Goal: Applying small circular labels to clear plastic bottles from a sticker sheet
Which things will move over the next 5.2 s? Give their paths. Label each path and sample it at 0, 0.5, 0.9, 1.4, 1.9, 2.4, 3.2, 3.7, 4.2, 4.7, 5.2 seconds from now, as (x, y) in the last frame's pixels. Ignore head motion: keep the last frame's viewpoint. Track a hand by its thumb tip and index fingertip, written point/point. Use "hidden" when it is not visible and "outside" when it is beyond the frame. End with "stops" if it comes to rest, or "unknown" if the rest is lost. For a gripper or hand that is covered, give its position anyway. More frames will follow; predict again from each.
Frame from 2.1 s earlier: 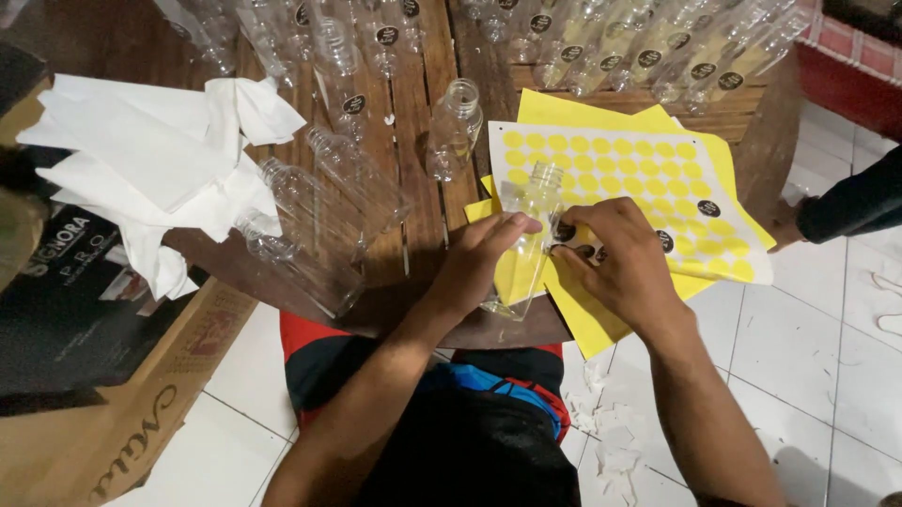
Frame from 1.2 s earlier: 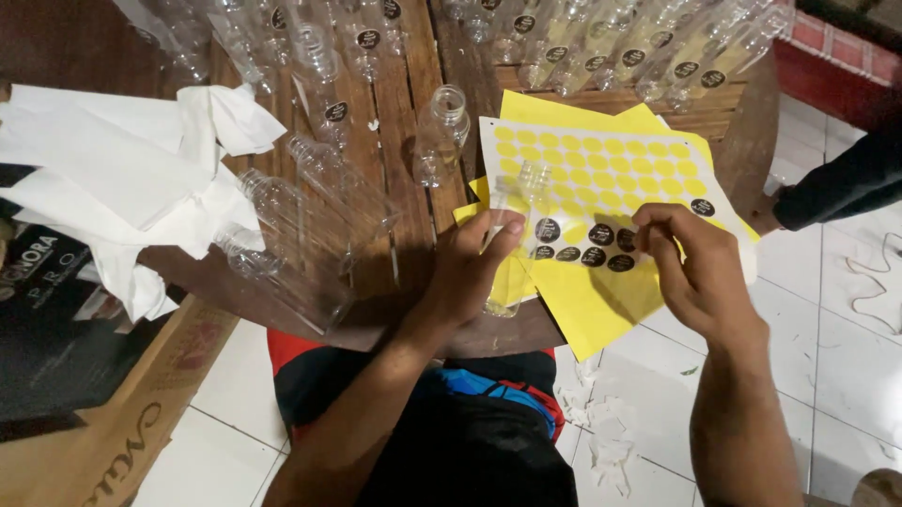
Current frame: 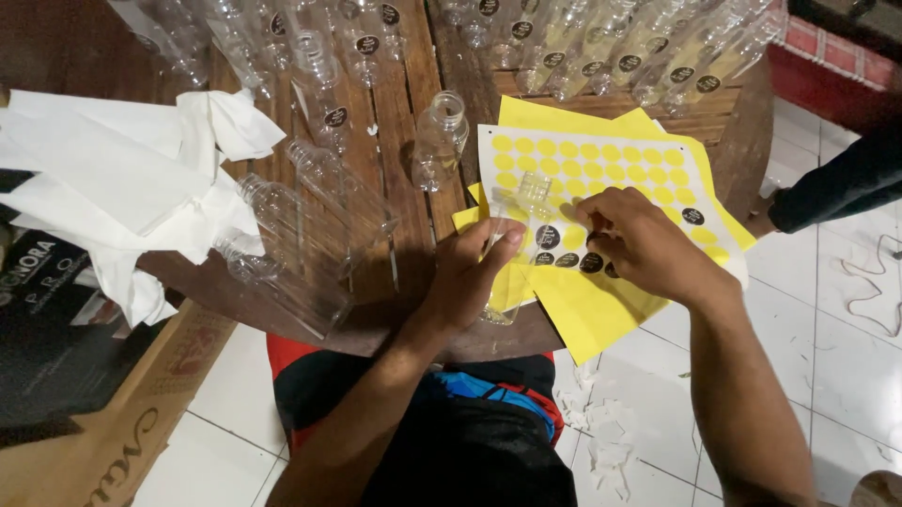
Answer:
clear plastic bottle: (516, 249) (515, 248) (515, 249) (508, 251) (428, 280) (414, 277) (417, 278) (416, 276) (418, 284) (421, 282) (427, 280)
white sticker sheet with yellow circles: (603, 194) (609, 193) (610, 191) (606, 193) (590, 221) stops
round black label: hidden hidden hidden (613, 257) (485, 305) (450, 307) (431, 298) (429, 298) (431, 304) (434, 299) (438, 296)
left hand: (519, 230)/(524, 231) (521, 231)/(524, 231) (521, 229)/(523, 230) (499, 243)/(510, 226) (392, 276)/(437, 233) (372, 279)/(413, 227) (373, 281)/(417, 229) (376, 281)/(410, 231) (389, 299)/(410, 237) (435, 300)/(405, 231) (435, 287)/(422, 236)
right hand: (597, 244)/(582, 222) (600, 244)/(591, 215) (608, 239)/(603, 221) (613, 258)/(638, 244) (507, 310)/(536, 300) (471, 296)/(488, 283) (454, 289)/(473, 281) (453, 286)/(466, 277) (454, 291)/(465, 291) (449, 287)/(471, 296) (451, 283)/(470, 298)

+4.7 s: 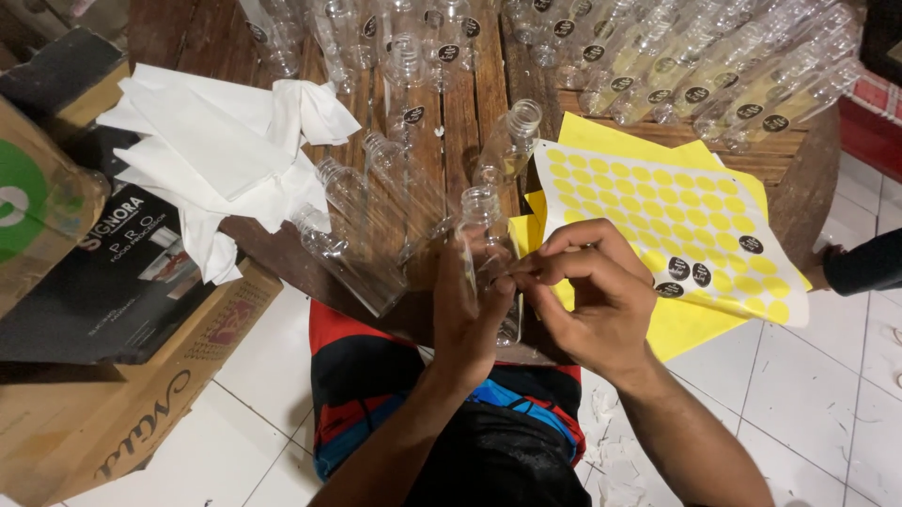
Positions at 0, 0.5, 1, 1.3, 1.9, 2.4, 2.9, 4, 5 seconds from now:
clear plastic bottle: (492, 266) (497, 266) (494, 265) (487, 259) (488, 261) (489, 260) (492, 261) (491, 269) (504, 292)
round black label: (503, 283) (508, 281) (508, 277) (499, 274) (505, 276) (506, 274) hidden hidden (500, 324)
left hand: (507, 283)/(480, 219) (506, 272)/(495, 226) (493, 267)/(489, 225) (476, 252)/(476, 213) (484, 261)/(476, 214) (492, 263)/(477, 214) (505, 259)/(481, 218) (502, 269)/(498, 225) (533, 343)/(523, 262)
right hand: (520, 273)/(541, 284) (525, 268)/(543, 284) (539, 270)/(561, 280) (560, 289)/(583, 311) (527, 265)/(543, 272) (526, 264)/(546, 269) (523, 261)/(541, 269) (520, 288)/(522, 252) (518, 248)/(499, 235)

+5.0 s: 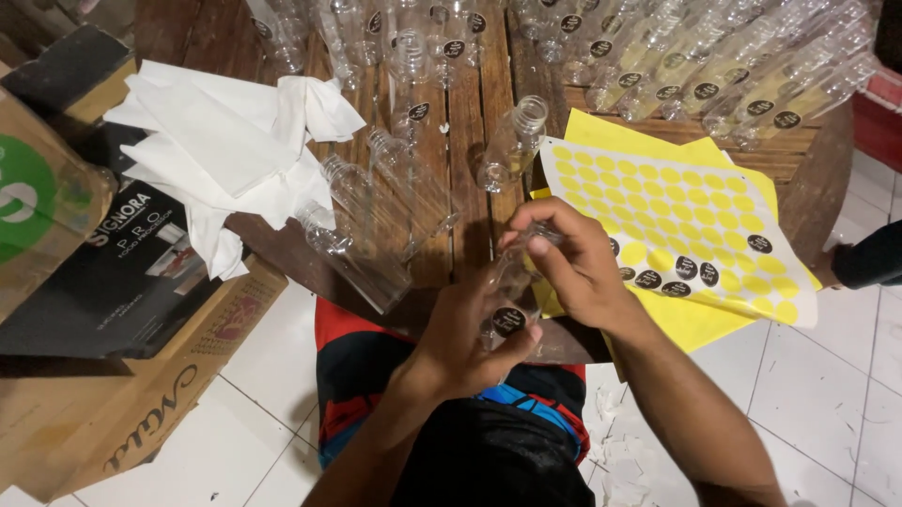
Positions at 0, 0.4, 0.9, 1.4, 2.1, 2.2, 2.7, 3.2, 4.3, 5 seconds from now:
clear plastic bottle: (513, 289) (443, 251) (369, 243) (315, 220) (334, 224) (335, 224) (311, 214) (262, 32) (330, 28) (330, 28)
round black label: (509, 321) (441, 268) (369, 263) (309, 234) (333, 242) (334, 242) (307, 230) hidden hidden hidden
clear bottle with black label: (410, 89) (410, 89) (410, 89) (394, 127) (409, 209) (410, 207) (399, 109) (392, 58) (398, 65) (398, 65)
clear bottle with black label: hidden hidden hidden hidden hidden hidden hidden hidden (478, 66) (498, 39)
left hand: (543, 341)/(533, 258) (474, 275)/(455, 216) (404, 269)/(374, 197) (266, 215)/(289, 168) (296, 222)/(332, 173) (297, 223)/(334, 171) (285, 217)/(295, 161) (301, 84)/(249, 28) (356, 77)/(332, 23) (352, 87)/(337, 45)
right hand: (528, 245)/(509, 231) (531, 132)/(522, 77) (410, 76)/(364, 39) (397, 45)/(379, 40) (382, 146)/(355, 133) (383, 144)/(356, 131) (409, 24)/(377, 7) (393, 36)/(370, 2) outside outside

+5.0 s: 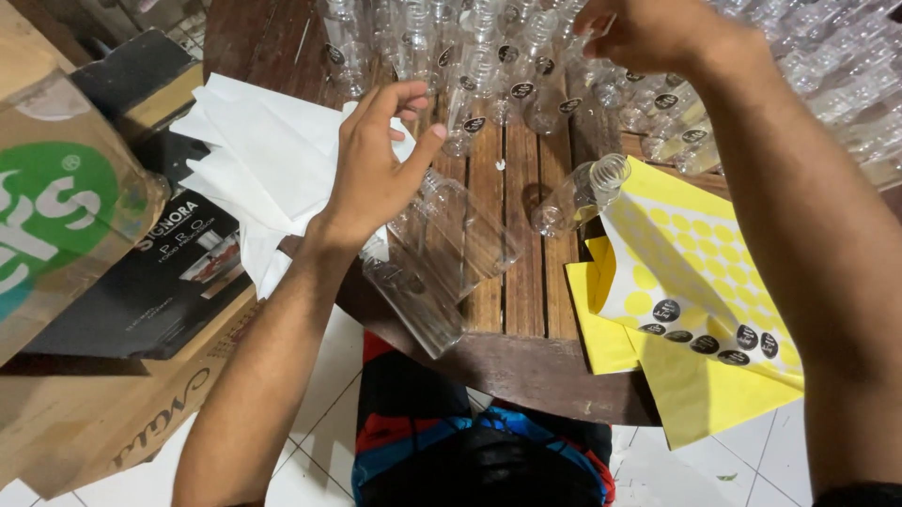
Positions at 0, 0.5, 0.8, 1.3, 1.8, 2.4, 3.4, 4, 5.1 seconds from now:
white sticker sheet with yellow circles: (709, 282) (709, 282) (709, 282) (709, 282) (709, 282) (709, 282) (709, 282) (761, 298) (895, 328)
clear plastic bottle: (434, 251) (434, 251) (434, 251) (425, 254) (423, 201) (434, 228) (619, 352) (617, 395) (664, 404)
clear plastic bottle: (414, 301) (414, 301) (414, 301) (389, 324) (373, 332) (413, 323) (435, 291) stops
left hand: (434, 132)/(425, 90) (409, 172)/(399, 143) (416, 192)/(384, 222) (420, 186)/(401, 182) (378, 155)/(376, 113) (404, 144)/(438, 102) (585, 252)/(632, 259) (659, 301)/(651, 344) (705, 304)/(701, 328)
right hand: (602, 47)/(577, 31) (595, 53)/(593, 32) (573, 99)/(554, 68) (636, 158)/(619, 121) (547, 425)/(530, 407) (452, 418)/(421, 388) (575, 422)/(595, 332) (830, 360)/(826, 324) (777, 393)/(801, 363)

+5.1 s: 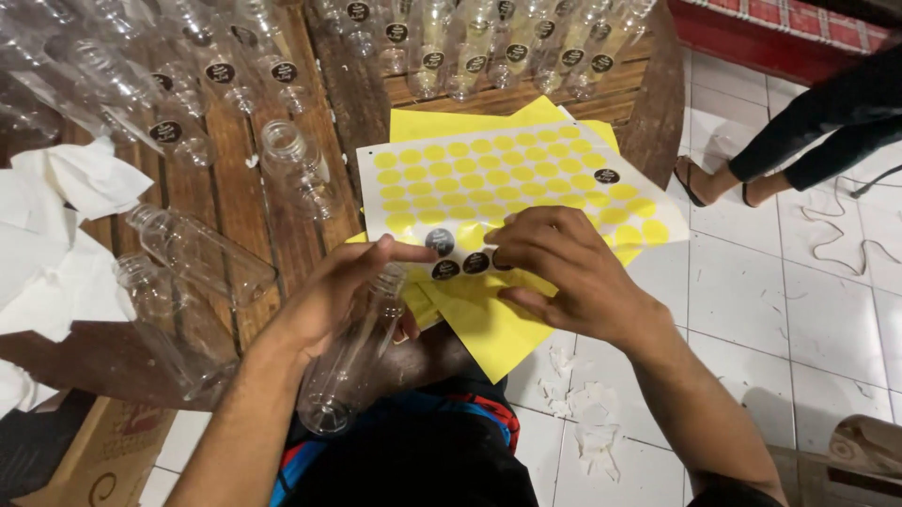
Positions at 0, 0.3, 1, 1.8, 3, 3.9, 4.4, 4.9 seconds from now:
white sticker sheet with yellow circles: (510, 194) (505, 187) (489, 189) (493, 184) (512, 171) (517, 174) (510, 173) (501, 186)
clear plastic bottle: (352, 352) (345, 346) (349, 343) (359, 339) (370, 332) (372, 333) (377, 330) (365, 339)
left hand: (384, 234)/(433, 253) (369, 225)/(425, 241) (375, 241)/(427, 252) (382, 230)/(431, 241) (370, 208)/(428, 216) (371, 209)/(428, 218) (375, 212)/(428, 218) (382, 229)/(420, 225)
right hand: (492, 288)/(488, 255) (490, 269)/(492, 242) (497, 258)/(496, 234) (499, 258)/(491, 246) (490, 257)/(491, 272) (481, 266)/(485, 281) (475, 269)/(482, 278) (491, 296)/(507, 267)

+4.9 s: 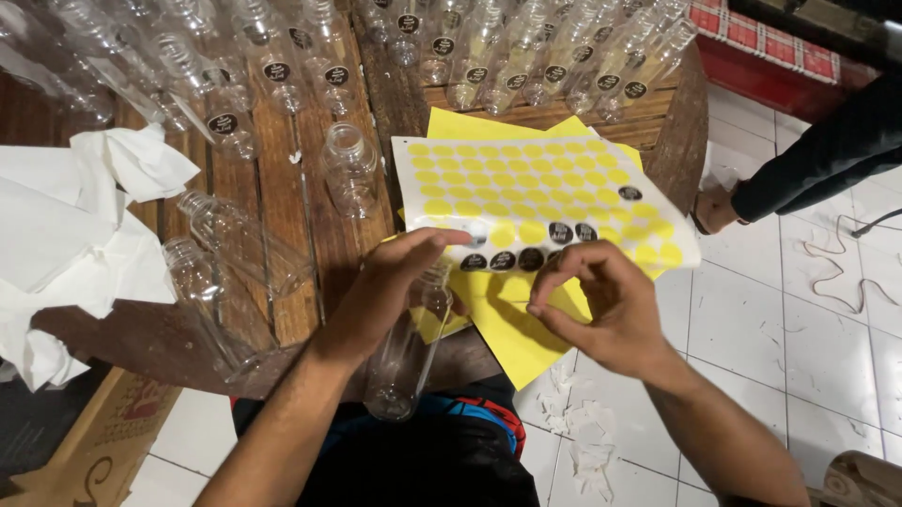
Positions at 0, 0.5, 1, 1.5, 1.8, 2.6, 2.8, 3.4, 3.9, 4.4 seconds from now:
white sticker sheet with yellow circles: (538, 201) (530, 218) stops
clear plastic bottle: (410, 341) (358, 367) (299, 358) (270, 341) (269, 318) (275, 304) (275, 295) (280, 300) (276, 304) (286, 302)
round black label: hidden (460, 317) (352, 369) (354, 391) (378, 424) (359, 414) (351, 402) (300, 332) (295, 324) (295, 321)
left hand: (438, 235)/(467, 233) (354, 261)/(390, 253) (237, 244)/(315, 250) (170, 227)/(263, 226) (146, 218)/(245, 202) (234, 278)/(274, 200) (242, 258)/(269, 203) (235, 279)/(285, 217) (236, 279)/(280, 219) (243, 282)/(289, 226)
right hand: (535, 308)/(555, 281) (482, 315)/(486, 263) (375, 356)/(358, 300) (376, 374)/(366, 328) (394, 406)/(385, 350) (377, 402)/(371, 352) (370, 389)/(369, 348) (320, 324)/(367, 305) (314, 311)/(373, 287) (309, 308)/(369, 286)

